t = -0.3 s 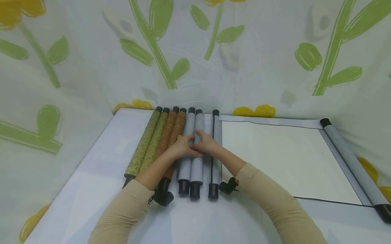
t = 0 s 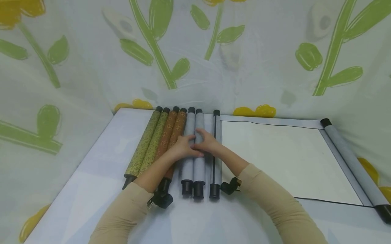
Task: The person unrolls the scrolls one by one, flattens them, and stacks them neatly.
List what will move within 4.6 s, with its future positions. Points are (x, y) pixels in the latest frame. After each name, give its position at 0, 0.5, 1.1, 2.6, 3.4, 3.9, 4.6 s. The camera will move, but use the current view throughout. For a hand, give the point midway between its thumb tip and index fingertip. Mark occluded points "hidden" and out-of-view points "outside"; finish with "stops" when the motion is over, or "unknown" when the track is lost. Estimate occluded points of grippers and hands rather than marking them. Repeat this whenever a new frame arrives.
gray scroll with black end caps: (194, 151) (196, 147) (198, 145) (215, 148) (218, 149) (221, 151) (222, 151)
left hand: (197, 145) (197, 140) (197, 137) (207, 138) (209, 140) (207, 140) (205, 140)
right hand: (193, 137) (194, 133) (196, 131) (221, 132) (227, 134) (234, 134) (238, 134)

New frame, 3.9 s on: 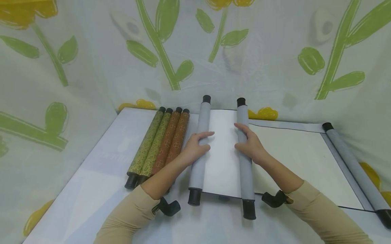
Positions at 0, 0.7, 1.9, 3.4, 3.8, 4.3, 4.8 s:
left hand: (209, 141) (207, 141) (204, 139) (201, 141) (202, 141) (200, 142) (197, 140)
right hand: (236, 135) (240, 135) (247, 134) (254, 136) (253, 138) (257, 138) (261, 138)

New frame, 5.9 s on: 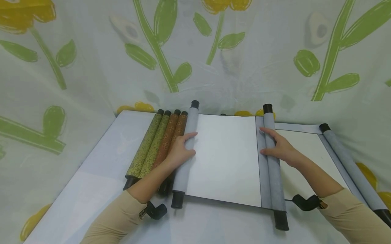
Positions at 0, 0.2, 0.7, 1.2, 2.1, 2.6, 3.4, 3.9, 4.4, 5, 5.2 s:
gray scroll with black end caps: (227, 157) (227, 157) (229, 158) (230, 158) (231, 158) (234, 160) (235, 160) (237, 160) stops
right hand: (260, 140) (262, 140) (264, 140) (265, 140) (269, 140) (273, 141) unknown

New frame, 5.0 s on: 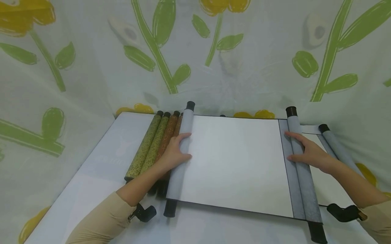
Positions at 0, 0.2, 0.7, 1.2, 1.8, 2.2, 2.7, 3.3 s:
gray scroll with black end caps: (238, 162) (238, 162) (239, 164) (240, 164) (242, 163) (244, 161) (245, 160) (246, 158)
left hand: (188, 145) (184, 143) (184, 144) (182, 143) (185, 142) (182, 142) (180, 140) (179, 137)
right hand: (286, 145) (287, 145) (290, 146) (293, 145) (299, 144) (302, 143) (306, 141) (310, 139)

